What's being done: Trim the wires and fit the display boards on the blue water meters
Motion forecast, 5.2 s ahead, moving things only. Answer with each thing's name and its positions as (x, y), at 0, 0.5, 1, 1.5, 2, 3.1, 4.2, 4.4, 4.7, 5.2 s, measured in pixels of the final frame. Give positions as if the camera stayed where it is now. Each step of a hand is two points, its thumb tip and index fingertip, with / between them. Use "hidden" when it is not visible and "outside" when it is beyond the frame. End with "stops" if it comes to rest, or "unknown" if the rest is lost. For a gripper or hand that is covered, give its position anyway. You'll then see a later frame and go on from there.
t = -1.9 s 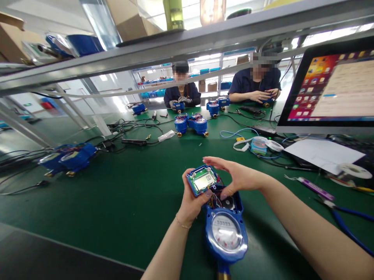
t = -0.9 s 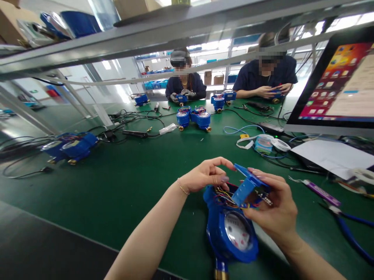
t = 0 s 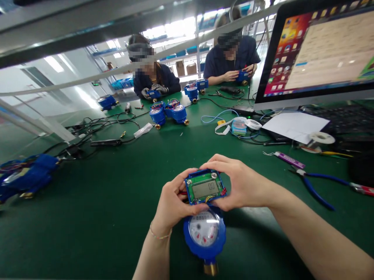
LCD display board in blue tray: (205, 187) (198, 188) (206, 188) (199, 185) (196, 185) (198, 186) (199, 185) (199, 185) (200, 186) (203, 187)
left hand: (209, 209)/(198, 172) (201, 206)/(191, 173) (210, 204)/(199, 173) (203, 201)/(193, 171) (200, 201)/(192, 171) (199, 211)/(190, 170) (204, 204)/(190, 172) (204, 204)/(190, 172) (206, 204)/(191, 172) (210, 205)/(193, 173)
right hand: (213, 203)/(198, 172) (220, 194)/(202, 169) (221, 187)/(203, 169) (217, 185)/(221, 188) (217, 182)/(221, 188) (218, 186)/(221, 188) (220, 189)/(212, 169) (218, 190)/(206, 168) (220, 192)/(209, 173) (225, 195)/(213, 180)

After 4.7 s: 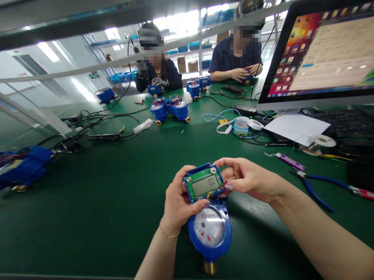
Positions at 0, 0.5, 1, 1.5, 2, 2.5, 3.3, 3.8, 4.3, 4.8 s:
LCD display board in blue tray: (205, 184) (208, 186) (202, 182) (200, 187) (204, 180) (215, 184) (206, 175) (201, 175) (200, 174) (204, 175)
blue water meter with white dial: (210, 226) (210, 226) (210, 226) (210, 226) (210, 226) (210, 226) (210, 226) (210, 226) (210, 226) (203, 221)
left hand: (211, 202)/(195, 170) (214, 203)/(197, 171) (211, 200)/(193, 170) (206, 205)/(188, 172) (210, 204)/(193, 166) (214, 203)/(206, 169) (201, 189)/(195, 163) (195, 189)/(193, 163) (196, 189)/(193, 162) (206, 200)/(195, 164)
right hand: (226, 191)/(213, 171) (231, 194)/(218, 178) (224, 175)/(231, 191) (212, 184)/(224, 197) (215, 192)/(201, 160) (229, 200)/(214, 167) (229, 188)/(211, 164) (219, 184)/(202, 164) (219, 185)/(206, 167) (219, 180)/(211, 164)

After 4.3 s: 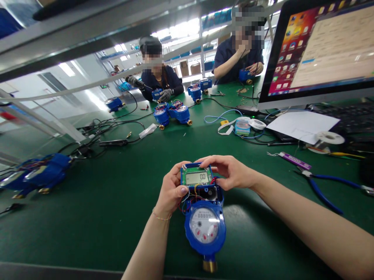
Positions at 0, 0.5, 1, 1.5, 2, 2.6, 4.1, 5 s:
left hand: (191, 190)/(191, 164) (202, 200)/(194, 166) (199, 201)/(188, 165) (191, 202)/(182, 164) (190, 199)/(183, 163) (189, 201)/(180, 164) (184, 193)/(183, 163) (190, 201)/(185, 163)
right hand: (216, 185)/(202, 169) (215, 181)/(207, 165) (221, 179)/(223, 178) (217, 178)/(210, 174) (215, 180)/(208, 173) (212, 181)/(208, 174) (208, 178)/(206, 181) (214, 175)/(214, 173)

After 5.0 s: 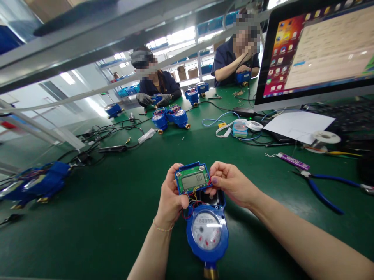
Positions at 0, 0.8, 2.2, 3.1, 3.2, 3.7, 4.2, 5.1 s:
LCD display board in blue tray: (193, 179) (198, 183) (204, 178) (184, 172) (184, 171) (181, 174) (181, 174) (186, 180)
left hand: (188, 207)/(182, 168) (200, 212)/(185, 171) (194, 191)/(197, 167) (189, 184)/(180, 165) (189, 184)/(179, 165) (183, 182)/(174, 169) (185, 185)/(174, 170) (191, 196)/(183, 173)
right hand: (211, 180)/(212, 177) (214, 180)/(212, 189) (212, 173)/(218, 183) (202, 174)/(202, 178) (190, 204)/(196, 186) (188, 190)/(186, 193) (191, 188)/(194, 189) (194, 199)/(178, 174)

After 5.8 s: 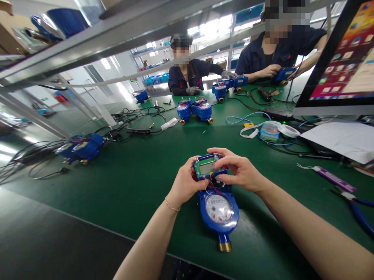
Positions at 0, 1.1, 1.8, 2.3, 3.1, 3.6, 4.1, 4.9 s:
left hand: (209, 183)/(205, 160) (214, 177)/(202, 158) (212, 177)/(204, 158) (209, 179)/(199, 159) (213, 169)/(202, 158) (215, 170)/(205, 158) (214, 172)/(203, 157) (219, 186)/(210, 162)
right hand: (217, 178)/(213, 169) (207, 189)/(203, 153) (203, 181)/(202, 170) (204, 177)/(208, 159) (219, 172)/(219, 176) (211, 178)/(212, 182) (211, 180)/(212, 178) (218, 174)/(217, 174)

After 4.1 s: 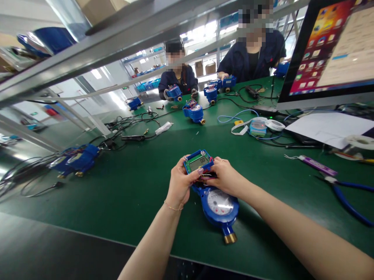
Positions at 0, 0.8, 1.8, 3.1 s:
LCD display board in blue tray: (198, 163) (204, 169) (210, 178) (204, 173)
blue water meter with white dial: (219, 203) (217, 202) (213, 204) (212, 203)
left hand: (205, 170)/(195, 157) (211, 183)/(202, 161) (211, 191)/(209, 167) (211, 187)/(204, 170)
right hand: (205, 178)/(206, 177) (211, 172)/(210, 172) (229, 172)/(219, 165) (217, 177)/(205, 161)

